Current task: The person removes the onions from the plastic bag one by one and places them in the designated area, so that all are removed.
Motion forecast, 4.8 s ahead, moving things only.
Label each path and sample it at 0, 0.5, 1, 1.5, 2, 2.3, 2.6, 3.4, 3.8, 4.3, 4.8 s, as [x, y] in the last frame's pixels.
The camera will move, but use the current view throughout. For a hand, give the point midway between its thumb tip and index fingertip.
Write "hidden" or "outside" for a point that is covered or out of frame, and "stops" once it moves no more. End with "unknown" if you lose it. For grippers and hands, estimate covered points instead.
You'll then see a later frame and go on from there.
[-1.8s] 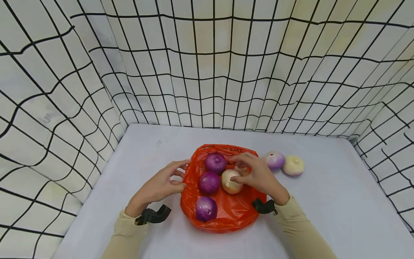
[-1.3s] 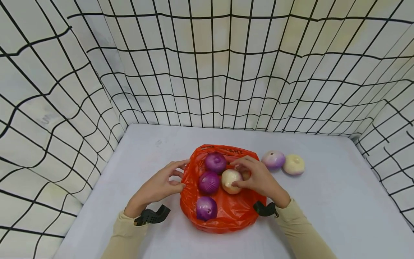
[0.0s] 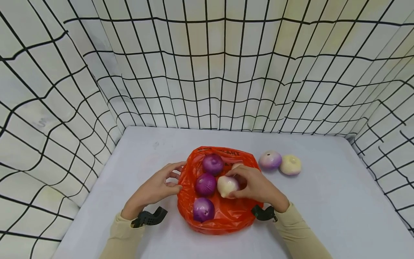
pale yellow peeled onion: [228, 186] [231, 178] [242, 169] [262, 160] [284, 159] [293, 158] [299, 159] [311, 161] [316, 161] [316, 165] [316, 167]
right hand: [219, 185] [224, 178] [238, 166] [259, 157] [281, 154] [290, 155] [297, 156] [307, 159] [313, 160] [313, 163] [312, 164]

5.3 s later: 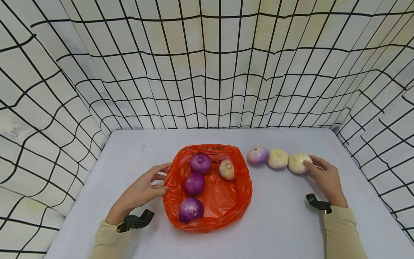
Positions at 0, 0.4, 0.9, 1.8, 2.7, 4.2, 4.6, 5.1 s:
right hand: [298, 159] [305, 158] [312, 155] [276, 149] [234, 143] [215, 164] [216, 167] [215, 175]

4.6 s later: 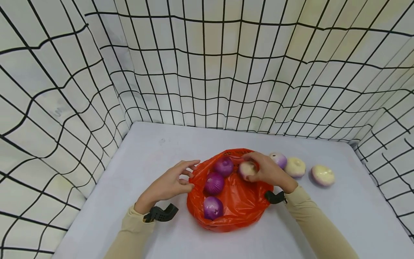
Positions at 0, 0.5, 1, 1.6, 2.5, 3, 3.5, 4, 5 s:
white onion with purple tinge: [248, 170] [246, 176] [244, 175] [248, 171] [269, 165] [280, 168] [287, 174] [286, 180] [284, 186]
right hand: [235, 168] [234, 176] [233, 177] [236, 173] [257, 166] [267, 167] [274, 174] [273, 179] [268, 184]

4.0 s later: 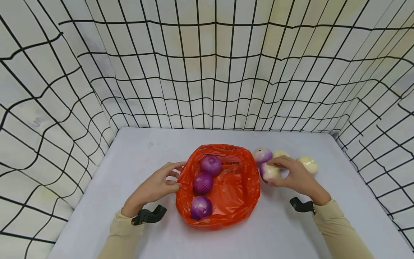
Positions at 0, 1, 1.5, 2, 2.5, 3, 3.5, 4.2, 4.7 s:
right hand: [258, 173] [255, 179] [256, 176] [260, 170] [249, 163] [231, 158] [214, 155] [204, 157] [203, 162]

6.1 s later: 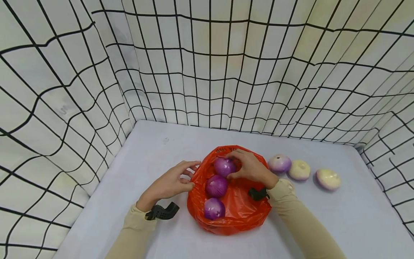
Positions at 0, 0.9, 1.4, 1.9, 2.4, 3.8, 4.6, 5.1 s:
purple onion: [224, 168] [232, 164] [238, 163] [248, 162] [265, 163] [310, 182] [316, 192] [312, 192]
right hand: [217, 167] [225, 164] [231, 163] [242, 163] [259, 164] [299, 182] [305, 192] [302, 192]

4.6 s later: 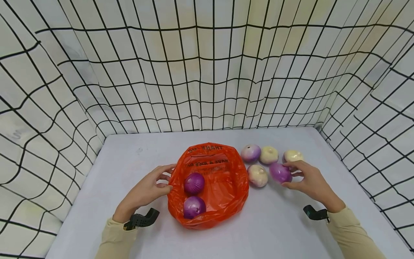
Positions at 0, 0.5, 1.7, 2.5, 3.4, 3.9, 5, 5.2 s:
right hand: [273, 175] [272, 175] [270, 171] [241, 162] [201, 164] [187, 171] [182, 185] [182, 186]

